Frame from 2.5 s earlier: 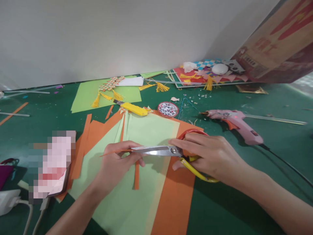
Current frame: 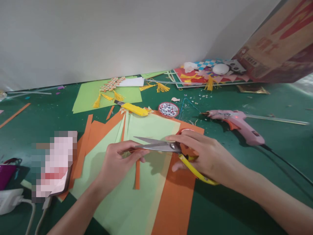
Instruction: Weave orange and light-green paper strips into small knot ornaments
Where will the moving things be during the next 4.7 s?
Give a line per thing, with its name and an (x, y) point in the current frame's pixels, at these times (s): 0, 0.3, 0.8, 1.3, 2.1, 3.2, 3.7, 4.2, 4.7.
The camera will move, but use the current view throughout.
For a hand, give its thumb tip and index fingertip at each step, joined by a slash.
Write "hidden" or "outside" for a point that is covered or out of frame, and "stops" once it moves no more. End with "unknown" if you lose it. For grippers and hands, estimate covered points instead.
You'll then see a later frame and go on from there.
scissors with red and yellow handles: (174, 147) (178, 151) (180, 149) (191, 137) (191, 136) (192, 136) (185, 149) (191, 142) (193, 136)
long orange paper strip: (137, 148) (144, 150) (146, 148) (150, 139) (149, 142) (150, 139) (134, 155) (135, 148) (136, 136)
left hand: (146, 149)/(149, 154) (146, 150)/(151, 156) (144, 143)/(146, 157) (134, 133)/(141, 140) (128, 133)/(132, 138) (130, 130)/(132, 137) (159, 149)/(161, 163) (153, 145)/(154, 157) (138, 136)/(139, 136)
right hand: (169, 163)/(167, 142) (176, 153)/(168, 148) (178, 157)/(168, 149) (180, 149)/(175, 141) (180, 146)/(178, 136) (182, 147)/(176, 138) (179, 155)/(169, 147) (184, 150)/(177, 142) (187, 146)/(182, 139)

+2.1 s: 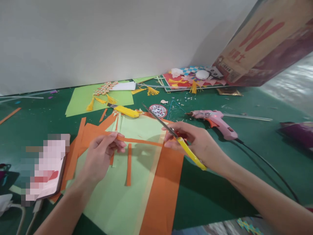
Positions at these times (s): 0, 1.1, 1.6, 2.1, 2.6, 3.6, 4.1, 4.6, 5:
scissors with red and yellow handles: (174, 134) (176, 133) (171, 145) (176, 138) (177, 133) (175, 133) (168, 128) (134, 124) (139, 122)
long orange paper strip: (138, 141) (139, 138) (125, 154) (125, 147) (125, 135) (127, 159) (139, 144) (137, 142) (138, 153)
left hand: (119, 133)/(122, 138) (120, 130)/(123, 136) (147, 146)/(149, 160) (142, 143)/(142, 155) (126, 135)/(128, 135) (136, 145)/(136, 143) (139, 147)/(133, 147) (135, 143)/(133, 149) (143, 154)/(135, 154)
right hand: (164, 143)/(163, 135) (166, 143)/(162, 136) (164, 151)/(156, 144) (168, 146)/(163, 140) (170, 143)/(166, 137) (166, 141)/(165, 136) (156, 144)/(163, 131) (133, 146)/(137, 124) (134, 139)/(138, 122)

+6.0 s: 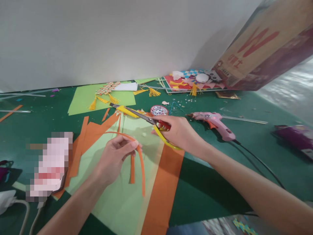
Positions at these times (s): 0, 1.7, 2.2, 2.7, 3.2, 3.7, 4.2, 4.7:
long orange paper strip: (137, 144) (113, 132) (109, 120) (115, 132) (119, 152) (132, 148) (143, 128) (130, 135)
left hand: (138, 140)/(135, 145) (120, 134)/(115, 139) (121, 122)/(121, 126) (111, 126)/(114, 131) (113, 145)/(116, 153) (132, 146)/(132, 154) (137, 131)/(138, 137) (131, 126)/(132, 133)
right hand: (154, 129)/(150, 122) outside (126, 129)/(122, 141) (133, 135)/(129, 135) (139, 138)/(128, 134) (143, 138)/(122, 133) (140, 126)/(133, 133) (128, 136)/(130, 152)

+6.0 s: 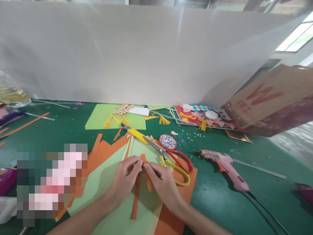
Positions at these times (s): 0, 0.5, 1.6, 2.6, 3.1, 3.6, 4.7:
long orange paper strip: (146, 171) (147, 172) (150, 178) (143, 181) (146, 181) (146, 180) (147, 184)
left hand: (144, 160)/(139, 173) (144, 160)/(145, 171) (151, 163)/(153, 176) (151, 164)/(152, 174) (151, 162)/(153, 173) (151, 162)/(153, 172) (151, 164)/(152, 175)
right hand: (144, 163)/(151, 179) (145, 165)/(154, 179) (153, 160)/(151, 165) (154, 164)/(144, 160) (154, 164)/(144, 162) (153, 159)/(153, 165) (153, 161)/(146, 162)

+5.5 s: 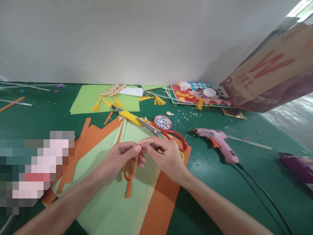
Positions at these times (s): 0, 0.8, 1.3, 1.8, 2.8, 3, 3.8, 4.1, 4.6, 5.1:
long orange paper strip: (133, 166) (136, 158) (134, 162) (134, 166) (140, 153) (141, 152) (144, 147) (146, 144) (149, 142) (150, 140)
left hand: (142, 146)/(143, 157) (144, 150)/(145, 156) (142, 152)/(144, 162) (143, 152)/(143, 164) (142, 153)/(144, 168) (142, 154)/(143, 169) (143, 156)/(141, 174) (141, 155)/(141, 173) (141, 155)/(140, 174) (141, 153)/(144, 167)
right hand: (144, 144)/(136, 148) (154, 148)/(131, 145) (142, 145)/(141, 149) (141, 151)/(141, 151) (144, 141)/(147, 146) (146, 139)/(147, 144) (151, 131)/(153, 137) (156, 127)/(156, 134) (160, 123)/(160, 129) (161, 122)/(162, 128)

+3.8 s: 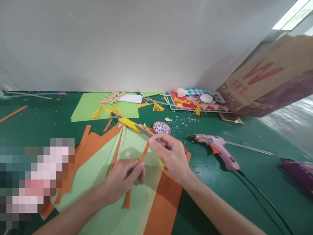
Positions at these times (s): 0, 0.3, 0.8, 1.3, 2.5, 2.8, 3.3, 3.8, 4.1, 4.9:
long orange paper strip: (143, 155) (146, 152) (148, 149) (149, 148) (141, 153) (134, 166) (133, 167) (132, 165) (132, 166) (145, 152)
left hand: (142, 164)/(141, 183) (141, 163)/(141, 182) (140, 163)/(140, 183) (141, 161)/(143, 175) (144, 159)/(147, 170) (138, 151)/(143, 170) (139, 151)/(143, 167) (136, 149)/(141, 162) (138, 149)/(142, 165) (143, 157)/(143, 172)
right hand: (150, 139)/(152, 145) (154, 135)/(154, 142) (158, 131)/(158, 137) (159, 130)/(160, 136) (148, 141)/(148, 146) (139, 150)/(141, 156) (140, 150)/(139, 155) (146, 155)/(129, 146) (141, 152)/(132, 150) (152, 140)/(155, 148)

